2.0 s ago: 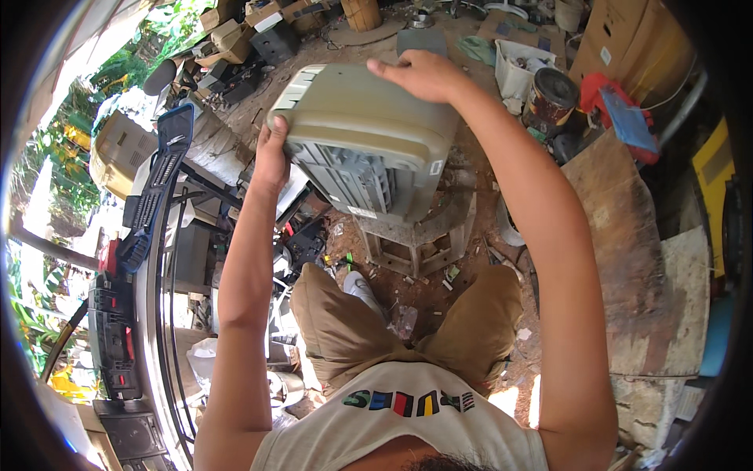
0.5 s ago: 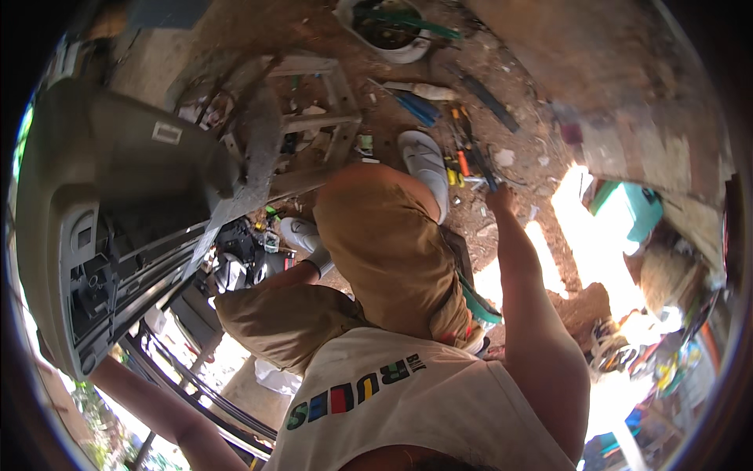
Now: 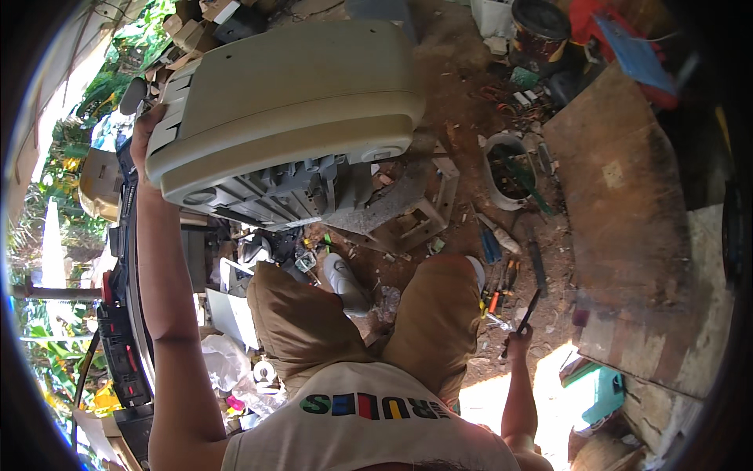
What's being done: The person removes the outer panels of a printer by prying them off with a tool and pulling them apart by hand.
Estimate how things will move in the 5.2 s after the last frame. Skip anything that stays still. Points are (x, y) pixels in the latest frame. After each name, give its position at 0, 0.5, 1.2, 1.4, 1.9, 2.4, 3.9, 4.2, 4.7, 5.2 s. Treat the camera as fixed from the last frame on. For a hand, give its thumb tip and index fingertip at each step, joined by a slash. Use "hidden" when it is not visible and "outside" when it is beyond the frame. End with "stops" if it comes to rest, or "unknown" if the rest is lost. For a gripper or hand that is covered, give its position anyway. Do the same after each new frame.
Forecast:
beige and gray printer: (288, 147) (312, 138) (312, 144) (307, 143) (297, 146) (291, 151) (257, 175) (261, 185) (255, 172) (271, 176)
flat metal pry tool with green end: (525, 318) (527, 216) hidden (519, 202) (275, 123) hidden (181, 60) (186, 86) hidden (237, 30)
gray-beige printer side panel: (294, 73) (348, 52) (351, 52) (340, 53) (329, 56) (327, 58) (274, 119) (283, 129) (283, 116) (292, 114)
left hand: (150, 111)/(179, 98) (220, 61)/(242, 30) (249, 48)/(255, 15) (240, 54)/(247, 21) (234, 55)/(236, 26) (237, 59)/(229, 35) (163, 140)/(190, 81) (175, 123)/(207, 72) (185, 112)/(219, 53) (199, 95)/(227, 45)
right hand: (512, 333)/(522, 322) (488, 300)/(506, 241) unknown

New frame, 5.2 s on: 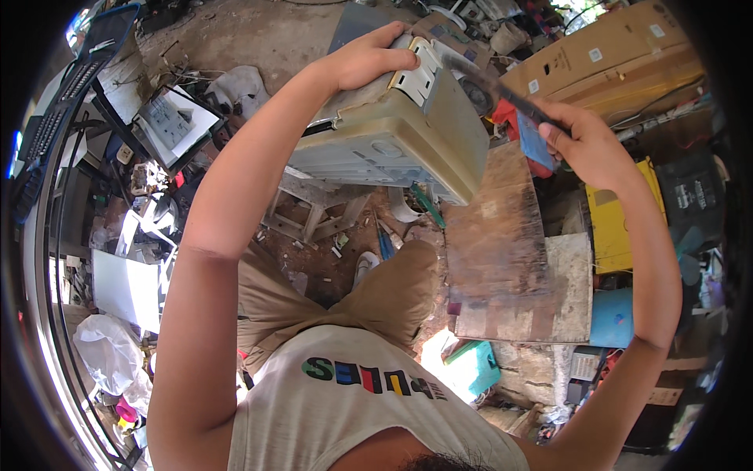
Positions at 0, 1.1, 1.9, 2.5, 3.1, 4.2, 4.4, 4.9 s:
beige and gray printer: (388, 132) (386, 133) (395, 134) (389, 130) (311, 94) (297, 91) (303, 92) (323, 94)
flat metal pry tool with green end: (508, 97) (495, 109) (541, 110) (510, 146) (478, 171) (440, 173) (445, 166) (445, 139)
gray-beige printer side panel: (456, 118) (456, 119) (463, 118) (456, 111) (334, 47) (312, 39) (324, 35) (362, 40)
left hand: (415, 57)/(412, 34) (417, 57)/(408, 28) (421, 61)/(407, 29) (410, 53)/(391, 19) (265, 2)/(283, 4) outside/(269, 6) outside/(278, 11) (277, 13)/(289, 26)
right hand: (539, 124)/(524, 100) (531, 150)/(522, 145) (555, 150)/(548, 137) (547, 178)/(545, 170) (453, 194)/(454, 181) (423, 200)/(428, 182) (431, 196)/(430, 184) (432, 172)/(430, 157)

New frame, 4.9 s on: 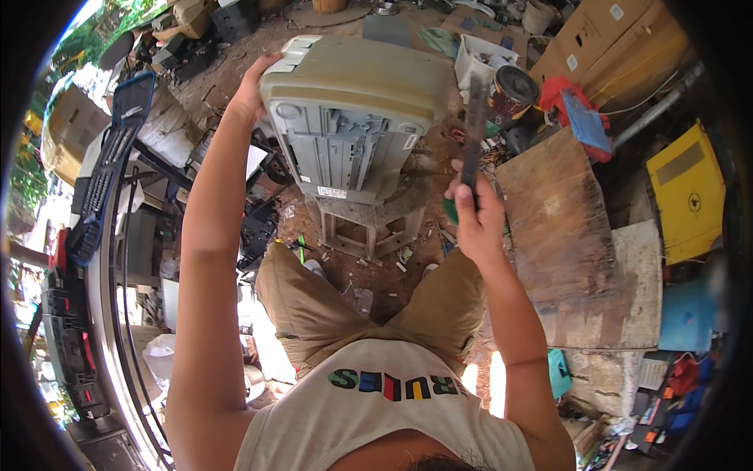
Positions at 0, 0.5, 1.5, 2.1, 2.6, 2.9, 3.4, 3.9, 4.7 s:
beige and gray printer: (351, 120) (357, 122) (374, 120) (332, 110) (343, 117) (335, 115) (330, 102) (361, 113) (364, 124)
flat metal pry tool with green end: (472, 147) (702, 261) (524, 170) (444, 137) (469, 146) (468, 136) (440, 129) (521, 92) (481, 68)
gray-beige printer side panel: (374, 59) (386, 59) (399, 61) (333, 58) (336, 61) (328, 64) (342, 55) (379, 57) (392, 59)
left hand: (283, 54)/(301, 62) (299, 44)/(317, 58) (305, 59)/(312, 44) (258, 52)/(274, 47) (280, 33)/(282, 56) (272, 33)/(273, 56) (273, 35)/(276, 53) (297, 41)/(298, 37) (333, 31)/(344, 34)
right hand: (461, 186)/(460, 169) (655, 227)/(648, 188) (512, 193)/(497, 184) (433, 161)/(411, 158) (479, 172)/(474, 159) (482, 167)/(478, 154) (438, 153)/(447, 138) (490, 89)/(480, 93) (449, 93)/(455, 88)

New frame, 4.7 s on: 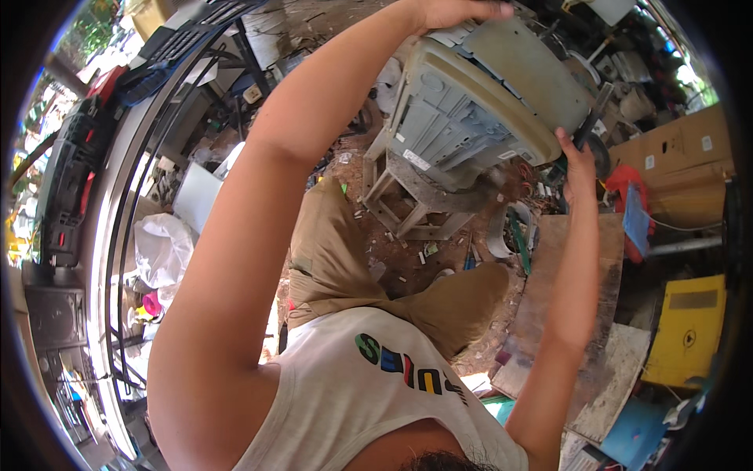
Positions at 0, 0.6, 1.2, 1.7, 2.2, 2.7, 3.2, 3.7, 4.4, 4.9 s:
beige and gray printer: (476, 112) (477, 102) (478, 101) (472, 100) (470, 102) (449, 160) (444, 171) (442, 171) (447, 165) (446, 150)
flat metal pry tool with green end: (589, 121) (565, 129) (572, 162) (574, 156) (559, 164) (524, 270) (519, 273) (519, 277) (527, 276) (539, 266)
gray-beige printer side panel: (529, 73) (504, 5) (314, 127) (283, 73) hidden hidden hidden hidden (287, 93) (287, 93)
left hand: (496, 22)/(498, 29) outside (294, 143)/(293, 143) (299, 90)/(295, 95) (435, 8)/(428, 11) (396, 55)/(412, 56) (387, 64)/(404, 63) (389, 68)/(407, 66) (329, 92)/(371, 85) (338, 133)/(366, 112)
right hand: (558, 126)/(559, 125) (543, 146)/(544, 151) (555, 156)/(553, 155) (557, 155)/(553, 155) (533, 168)/(537, 164) (489, 241)/(495, 225) (478, 249)/(488, 232) (486, 259)/(489, 234) (505, 263)/(501, 237) (525, 256)/(512, 229)

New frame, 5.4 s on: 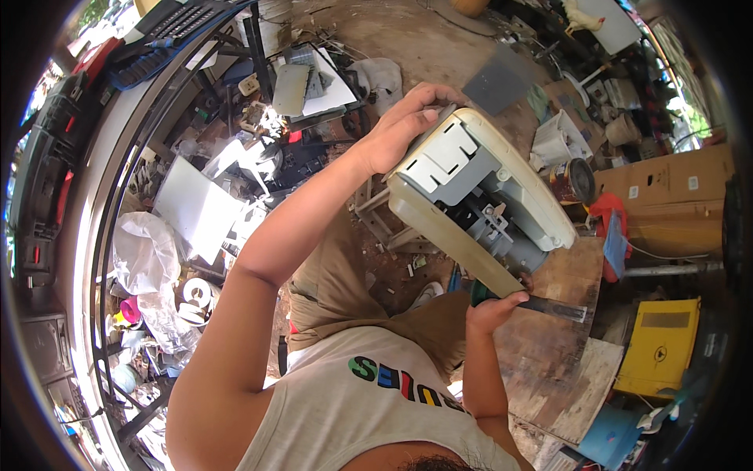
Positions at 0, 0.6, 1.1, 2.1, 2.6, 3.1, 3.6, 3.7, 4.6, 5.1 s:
beige and gray printer: (480, 194) (479, 210) (494, 155) (501, 159) (485, 157) (496, 145) (478, 152) (471, 154) (471, 183) (480, 192)
flat metal pry tool with green end: (541, 305) (545, 311) (594, 225) (619, 145) (577, 123) (574, 128) (586, 137) (587, 134) (616, 127) (632, 154)
left hand: (438, 115)/(455, 100) (458, 134)/(456, 125) (509, 90)/(494, 98) (505, 100)/(489, 97) (502, 184)/(484, 81) (479, 203)/(448, 123) (444, 240)/(443, 204) (439, 245)/(437, 211) (456, 256)/(472, 255) (457, 273)/(455, 265)
right hand: (527, 299)/(519, 270) (532, 301)/(522, 272) (589, 216)/(571, 204) (596, 151)/(595, 150) (569, 140)/(577, 147) (565, 140)/(569, 145) (572, 144)/(577, 153) (573, 143)/(577, 151) (596, 154)/(597, 164) (606, 157)/(603, 166)

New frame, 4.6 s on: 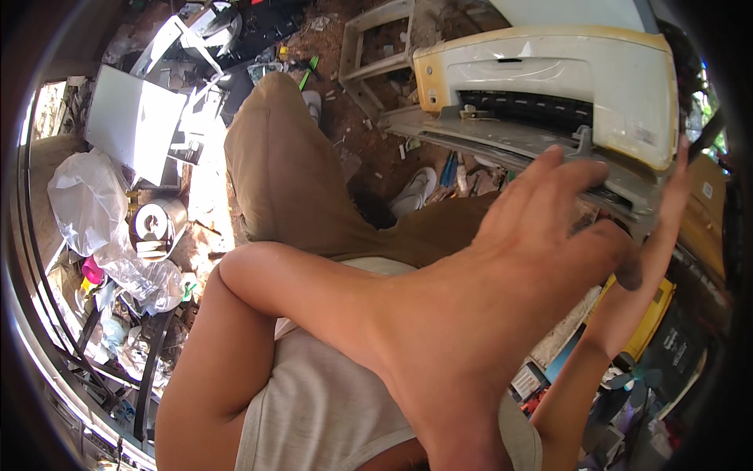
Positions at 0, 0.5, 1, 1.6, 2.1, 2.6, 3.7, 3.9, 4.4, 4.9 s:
beige and gray printer: (547, 100) (546, 111) (546, 110) (551, 117) (587, 98) (627, 96) (634, 164) (635, 178) (625, 194) (612, 214)
flat metal pry tool with green end: (704, 139) (704, 173) (711, 171) (711, 164) (694, 136) (674, 118) (631, 190) (625, 203) (580, 321) (550, 359)
left hand: (582, 289)/(582, 266) (536, 257)/(539, 248) (528, 255)/(532, 251) (516, 256)/(529, 254) (510, 242)/(528, 200) (613, 96)/outside (652, 144)/(631, 97) (653, 157)/(639, 119) (637, 192)/(643, 154) (615, 221)/(633, 177)
right hand: (678, 145)/(665, 144) (683, 154)/(668, 149) (680, 152)/(666, 147) (685, 157)/(668, 150) (676, 135)/(664, 136) (669, 133)/(659, 127) (616, 208)/(637, 206) (609, 217)/(633, 214) (562, 273)/(604, 256) (563, 297)/(578, 279)

